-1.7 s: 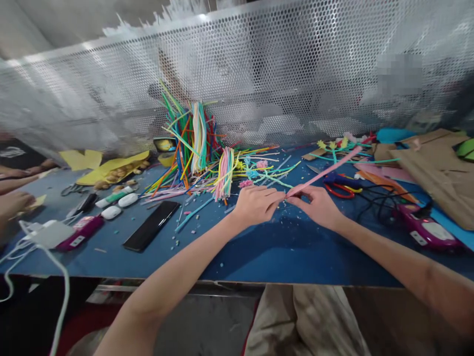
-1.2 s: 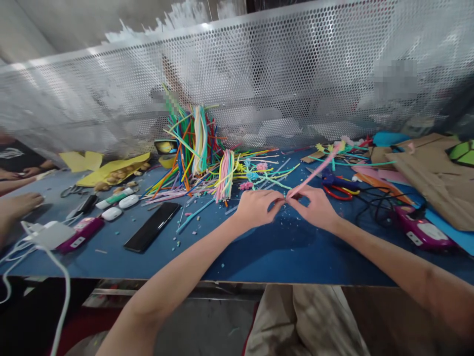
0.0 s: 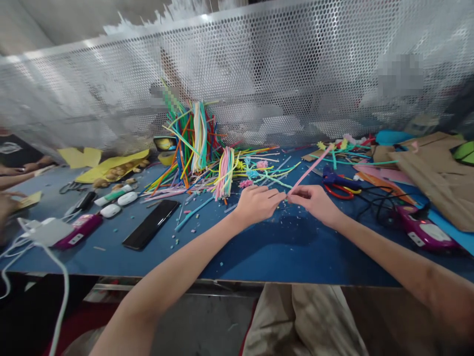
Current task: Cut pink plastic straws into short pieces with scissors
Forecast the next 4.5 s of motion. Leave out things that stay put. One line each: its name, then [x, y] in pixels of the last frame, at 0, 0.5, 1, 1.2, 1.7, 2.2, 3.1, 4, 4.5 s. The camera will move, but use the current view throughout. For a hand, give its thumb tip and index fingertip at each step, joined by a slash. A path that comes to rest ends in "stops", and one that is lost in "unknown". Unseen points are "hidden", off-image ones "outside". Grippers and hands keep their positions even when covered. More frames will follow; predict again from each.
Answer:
long pink fuzzy straw: [310, 170] [315, 238] [302, 162] [307, 160] [322, 219] [307, 164] [321, 213] [307, 184] [301, 178]
left hand: [279, 201]/[283, 199] [281, 199]/[283, 201] [280, 198]/[283, 196] [282, 197]/[285, 196] [283, 197]/[284, 199] [281, 198]/[283, 194] [282, 196]/[285, 194] [275, 191]/[274, 190] [272, 188]/[272, 186]
right hand: [289, 198]/[288, 202] [295, 201]/[286, 200] [289, 197]/[288, 196] [289, 197]/[289, 197] [293, 198]/[288, 198] [290, 196]/[289, 196] [293, 199]/[289, 198] [340, 178]/[339, 161] [338, 186]/[333, 175]

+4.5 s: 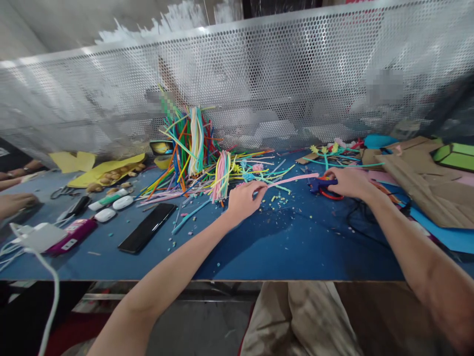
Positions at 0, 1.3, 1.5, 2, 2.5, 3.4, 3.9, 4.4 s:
long pink fuzzy straw: [292, 179] [264, 137] [267, 142] [295, 159] [286, 180] stops
red and yellow handled scissors: [329, 189] [302, 183] [299, 196] [292, 202] [291, 197] [319, 178] stops
dark blue glue gun: [321, 184] [290, 200] stops
left hand: [266, 190]/[266, 188] [256, 181]/[258, 179] [258, 182]/[259, 180] [264, 188]/[265, 186] [264, 188]/[265, 186] [272, 195]/[274, 191] [278, 199]/[279, 195] [278, 200]/[279, 198]
right hand: [329, 187]/[324, 177] [300, 195]/[306, 195] [295, 202]/[303, 197] [287, 214]/[292, 209] [287, 207]/[295, 206] [288, 191]/[284, 187] [285, 194]/[281, 195] [285, 194]/[282, 195]

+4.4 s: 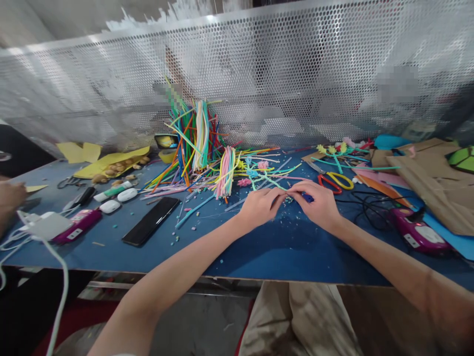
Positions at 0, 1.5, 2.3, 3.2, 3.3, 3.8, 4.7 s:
left hand: [284, 198]/[285, 196] [284, 197]/[284, 196] [281, 194]/[280, 190] [281, 195]/[280, 193] [280, 194]/[279, 192] [283, 196]/[284, 193] [278, 195]/[276, 193]
right hand: [293, 193]/[289, 193] [295, 195]/[289, 194] [301, 191]/[297, 187] [294, 193]/[291, 191] [293, 193]/[292, 191] [291, 195]/[288, 193] [298, 188]/[299, 190]

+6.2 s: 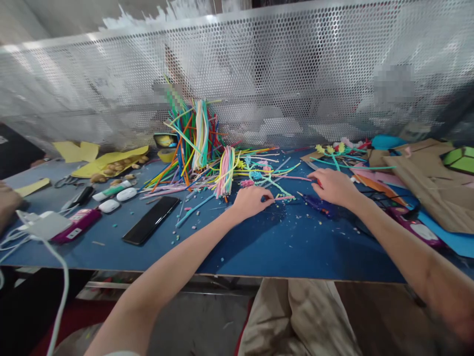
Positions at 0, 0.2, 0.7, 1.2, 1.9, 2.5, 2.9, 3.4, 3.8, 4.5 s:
long pink fuzzy straw: [296, 178] [296, 178] [302, 165] [306, 157] [304, 167] [325, 162] [324, 159] [309, 172] [308, 170] [301, 168]
left hand: [273, 200]/[271, 201] [272, 202]/[272, 201] [273, 202]/[273, 203] [274, 195]/[273, 194] [279, 195]/[278, 194] [275, 196]/[275, 197] [275, 191]/[274, 187] [279, 194]/[279, 193] [278, 194]/[277, 193] [281, 198]/[281, 189]
right hand: [314, 185]/[310, 179] [309, 186]/[305, 178] [317, 167]/[315, 167] [290, 177]/[293, 176] [287, 187]/[288, 185] [302, 181]/[300, 181] [301, 181]/[300, 179] [286, 190]/[285, 189] stops

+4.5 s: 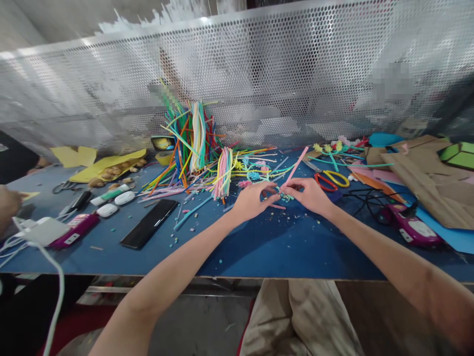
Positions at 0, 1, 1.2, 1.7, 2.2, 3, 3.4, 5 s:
long pink fuzzy straw: [295, 168] [263, 160] [262, 154] [256, 148] [275, 148] [276, 151] [281, 149] [289, 163]
red and yellow handled scissors: [325, 178] [320, 175] [322, 162] [302, 184] [295, 192] [291, 194] hidden [281, 199]
left hand: [278, 198]/[278, 189] [270, 185]/[270, 184] [267, 181]/[266, 181] [260, 174]/[261, 173] [262, 178]/[263, 177] [258, 181]/[259, 186] [258, 181]/[259, 188] [261, 181]/[263, 188]
right hand: [284, 189]/[282, 193] [325, 181]/[329, 179] [322, 173]/[329, 174] [293, 189]/[302, 188] [285, 199]/[296, 199] [282, 205]/[290, 201] unknown

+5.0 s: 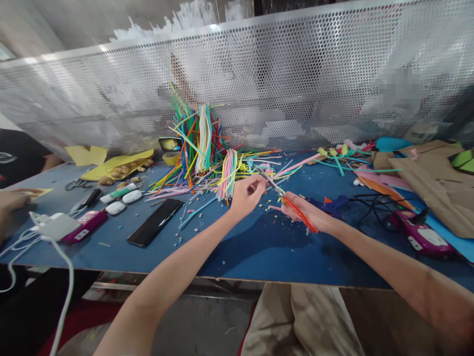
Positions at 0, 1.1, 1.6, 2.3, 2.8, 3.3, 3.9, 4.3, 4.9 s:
long pink fuzzy straw: [295, 166] [277, 172] [277, 172] [268, 192] [288, 170] [296, 176] [303, 174] [328, 157] [305, 164]
red and yellow handled scissors: [287, 202] [289, 203] [316, 173] [324, 186] stops
short pink straw piece: hidden [267, 181] [267, 176] [265, 176] [271, 183] [276, 189] [281, 189] [264, 179] [257, 175]
left hand: [266, 183]/[268, 190] [267, 182]/[268, 189] [267, 179]/[270, 179] [265, 178]/[265, 178] [272, 184]/[274, 183] [277, 191]/[279, 188] [277, 191]/[277, 187] [263, 176]/[263, 178] [260, 173]/[259, 174]
right hand: [281, 203]/[289, 208] [285, 196]/[288, 213] [315, 180]/[326, 175] [271, 196]/[273, 196] [278, 183]/[277, 183] [283, 188]/[283, 188] [289, 183]/[290, 184] [317, 166]/[313, 163] [306, 176]/[302, 174]

